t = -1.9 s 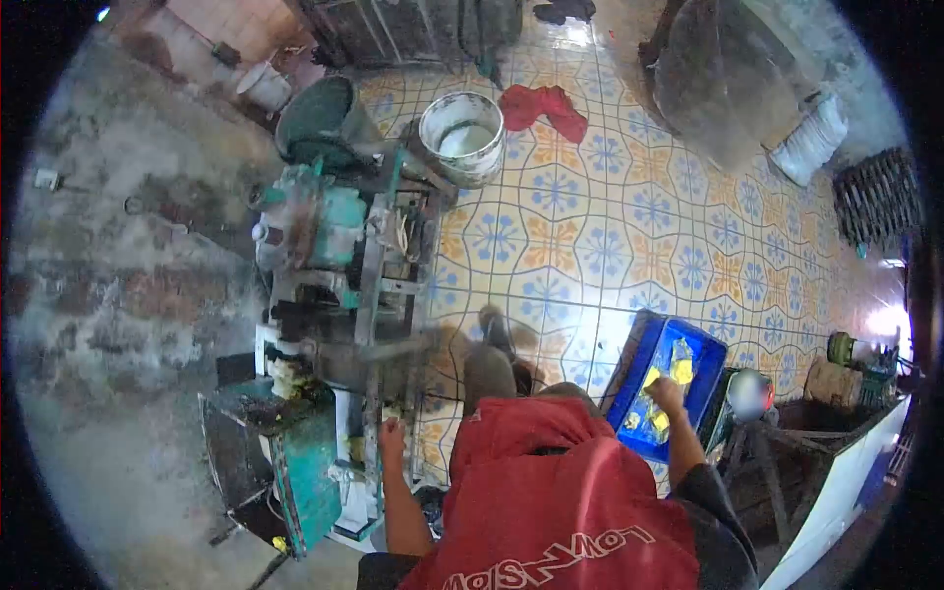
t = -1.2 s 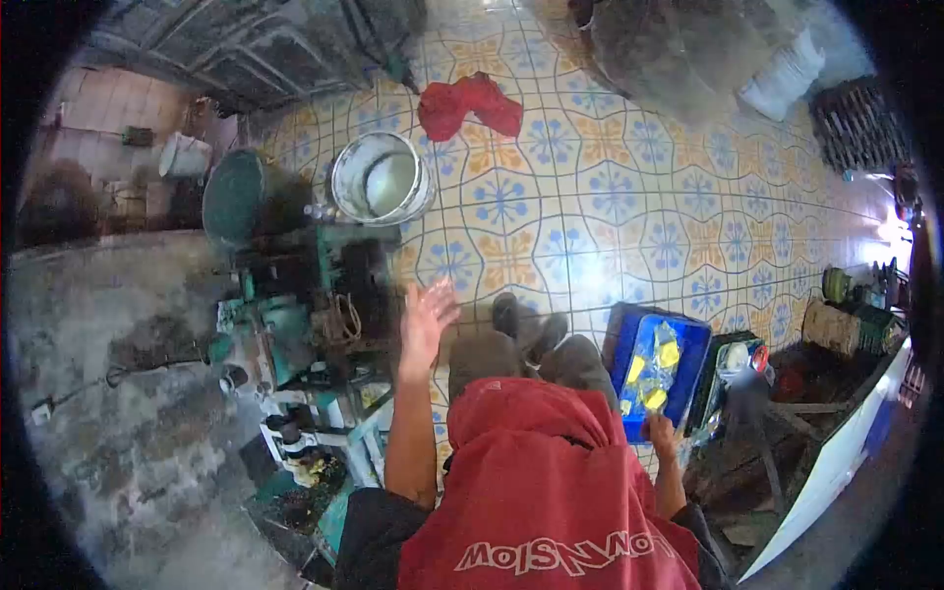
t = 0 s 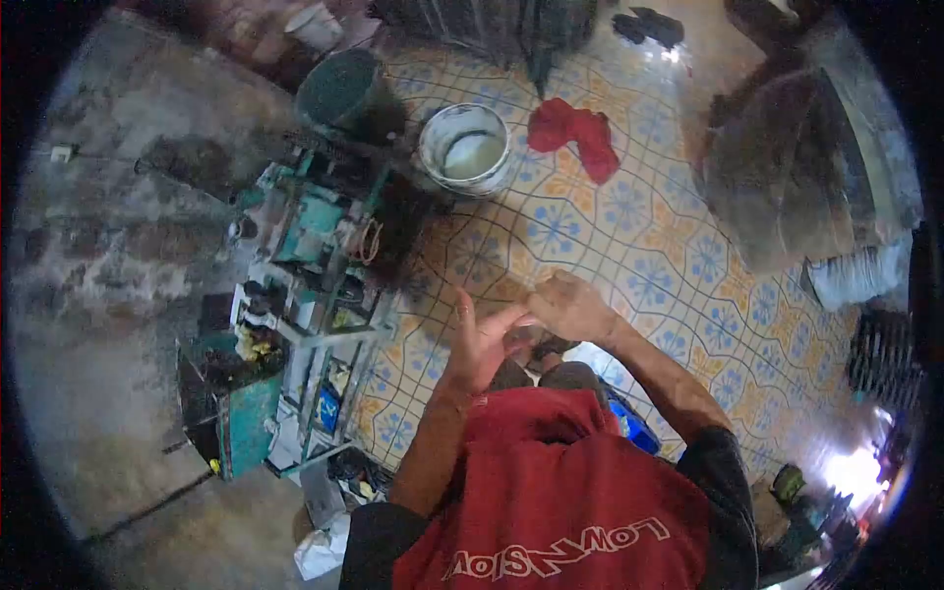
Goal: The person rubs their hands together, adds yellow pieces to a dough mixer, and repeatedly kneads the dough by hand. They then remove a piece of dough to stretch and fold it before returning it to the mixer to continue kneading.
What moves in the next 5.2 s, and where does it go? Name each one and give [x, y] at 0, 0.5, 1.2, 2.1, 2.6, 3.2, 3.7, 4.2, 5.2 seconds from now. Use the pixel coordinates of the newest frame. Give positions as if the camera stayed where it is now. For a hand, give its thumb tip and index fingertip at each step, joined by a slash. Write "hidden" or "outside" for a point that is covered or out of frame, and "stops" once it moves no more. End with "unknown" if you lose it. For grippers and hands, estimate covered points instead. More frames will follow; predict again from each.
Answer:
left hand: [452, 293]/[536, 306] [230, 411]/[260, 359] [214, 477]/[204, 460] [206, 475]/[204, 508] [204, 493]/[201, 512] [224, 486]/[221, 478] [224, 474]/[218, 466] [216, 471]/[209, 476] [214, 480]/[228, 489]
right hand: [530, 320]/[533, 302] [287, 404]/[273, 390] [222, 440]/[234, 440] [203, 458]/[213, 455] [222, 479]/[228, 473] [209, 501]/[207, 491] [197, 481]/[200, 475] [189, 408]/[194, 402] [218, 407]/[219, 397]

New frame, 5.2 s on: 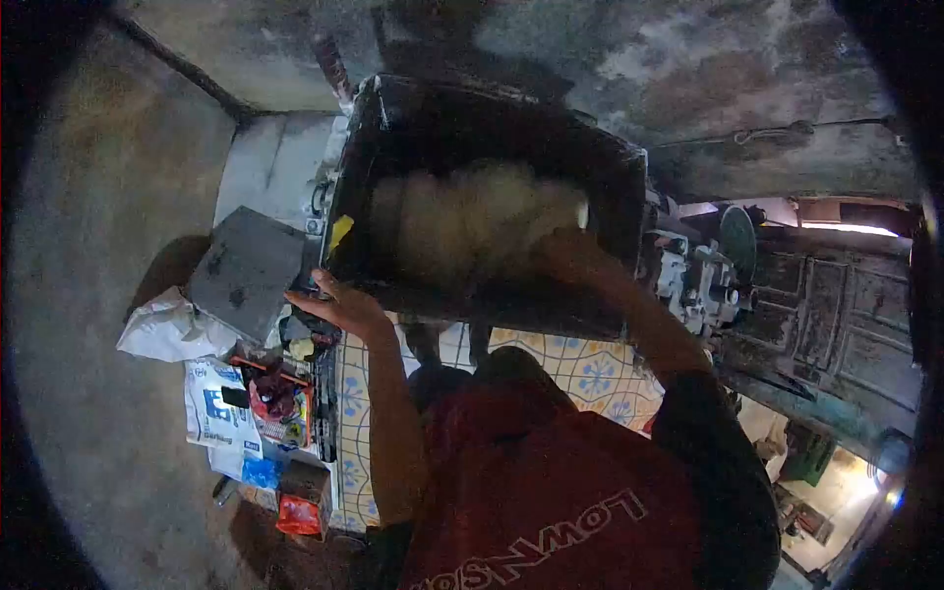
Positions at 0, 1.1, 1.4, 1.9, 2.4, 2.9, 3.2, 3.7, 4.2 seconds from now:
left hand: [316, 272]/[290, 292] [320, 271]/[290, 287] [321, 277]/[288, 288] [326, 276]/[293, 280] [323, 268]/[311, 252] [388, 271]/[327, 253] [544, 307]/[476, 219] [517, 301]/[456, 223] [531, 310]/[465, 230]
right hand: [534, 265]/[539, 249] [594, 202]/[592, 189] [516, 239]/[511, 211] [585, 276]/[591, 272] [627, 287]/[662, 271] [586, 292]/[608, 257] [518, 315]/[516, 276] [547, 302]/[576, 248] [553, 307]/[585, 250]

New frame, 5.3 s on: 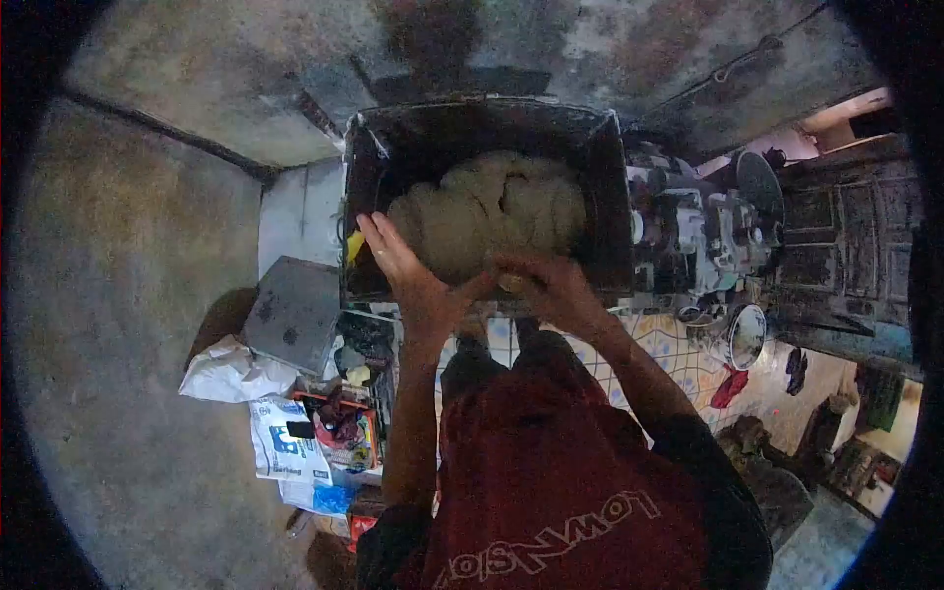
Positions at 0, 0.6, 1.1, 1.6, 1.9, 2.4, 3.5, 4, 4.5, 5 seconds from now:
large pale dough mass: [487, 214] [476, 222] [445, 204] [452, 207] [432, 210] [445, 206] [442, 203] [466, 215] [437, 197] [473, 212]
left hand: [500, 271]/[379, 215] [416, 250]/[363, 234] [409, 240]/[372, 227] stops
right hand: [508, 279]/[500, 261] [588, 207]/[586, 207] [516, 165]/[512, 148] [527, 233]/[515, 217] [567, 175]/[570, 169] [548, 205]/[559, 198] [523, 145]/[516, 143] [526, 209]/[526, 203] [519, 135]/[513, 109] [529, 234]/[526, 215]

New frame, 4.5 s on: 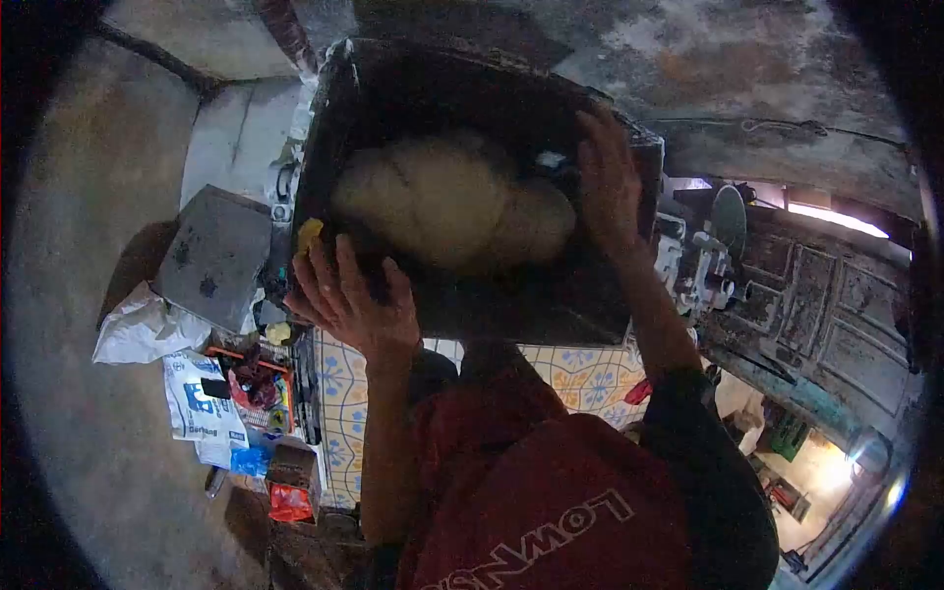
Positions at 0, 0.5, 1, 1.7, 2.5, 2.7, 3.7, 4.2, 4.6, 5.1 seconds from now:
left hand: [390, 260]/[339, 236] [393, 264]/[342, 235] [388, 260]/[339, 234] [406, 265]/[355, 238] [264, 259]/[238, 251] [265, 275]/[239, 258] [265, 275]/[249, 261] [264, 264]/[241, 248] [257, 250]/[238, 237] [258, 254]/[242, 239]
right hand: [580, 148]/[588, 114] [531, 253]/[530, 226] [526, 218]/[527, 209] [643, 285]/[643, 286] [654, 294]/[639, 290] [639, 291]/[634, 283] [648, 293]/[632, 289] [652, 297]/[637, 293] [649, 297]/[636, 292] [645, 300]/[634, 301]

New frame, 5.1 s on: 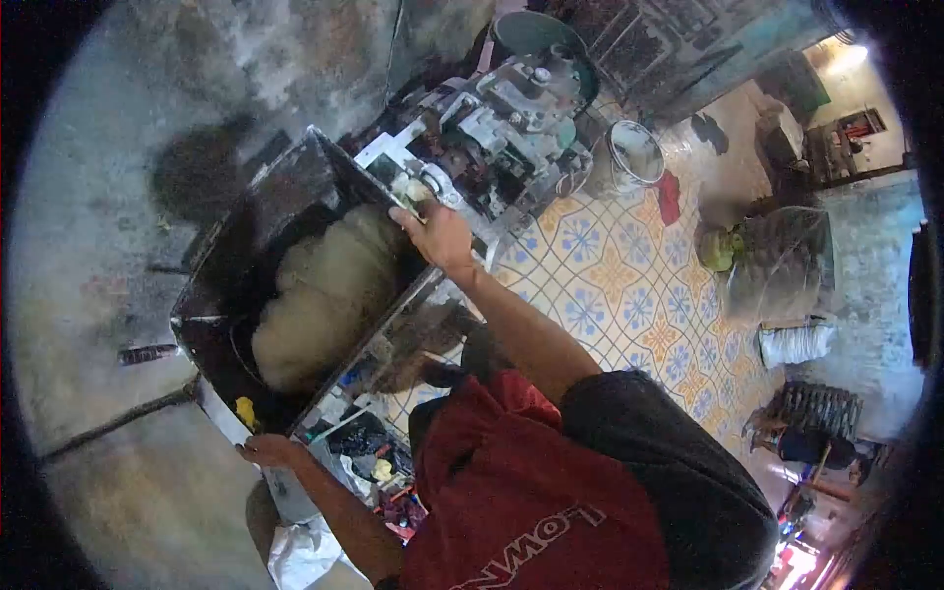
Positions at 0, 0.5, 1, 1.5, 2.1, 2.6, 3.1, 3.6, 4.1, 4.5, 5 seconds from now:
large pale dough mass: [325, 298] [325, 298] [325, 298] [312, 295] [307, 307] [307, 307] [307, 307] [307, 307] [307, 307] [293, 314] [294, 311]
yellow margarine piece: [245, 412] [245, 412] [245, 412] [245, 412] [241, 407] [247, 369] [338, 271] [336, 263] hidden hidden hidden
right hand: [398, 212]/[422, 213] [398, 212]/[419, 210] [394, 207]/[411, 205] [293, 360]/[278, 321] [239, 436]/[240, 412] [239, 360]/[239, 358] [318, 265]/[322, 258] [306, 265]/[320, 259] [316, 238]/[323, 228] [337, 271]/[330, 268] [315, 226]/[316, 221]

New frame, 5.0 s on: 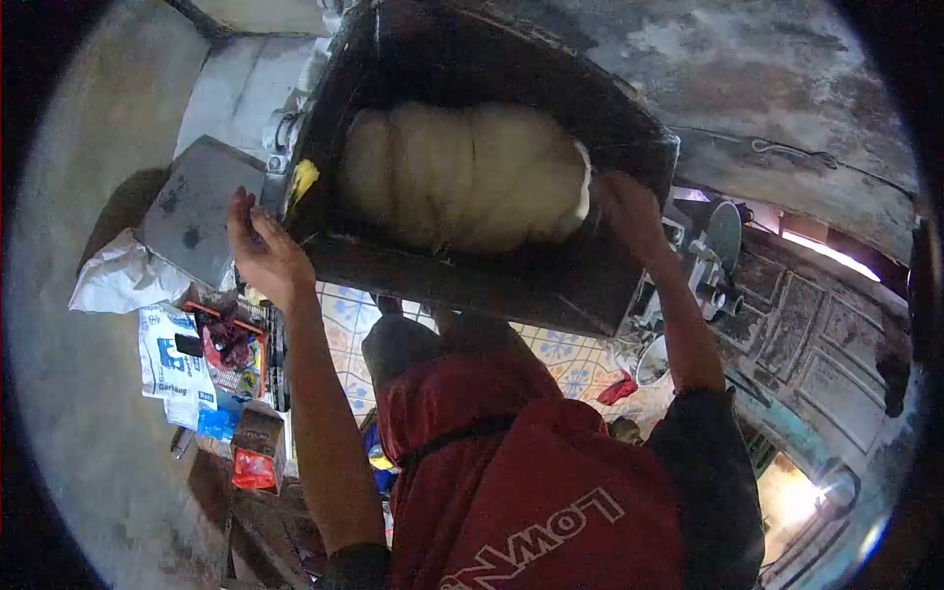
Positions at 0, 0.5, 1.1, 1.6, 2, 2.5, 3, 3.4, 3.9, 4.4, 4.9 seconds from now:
large pale dough mass: [465, 177] [445, 170] [454, 186] [456, 178] [431, 174] [434, 177] [435, 172] [455, 179] [433, 173] [447, 180] [447, 180]
right hand: [598, 192]/[596, 184] [501, 223]/[501, 197] [608, 183]/[605, 172] [542, 201]/[545, 180] [516, 194]/[521, 166] [439, 192]/[441, 153] [520, 116]/[515, 105] [546, 191]/[547, 166] [532, 222]/[531, 184] [524, 214]/[522, 194] [317, 194]/[331, 161]

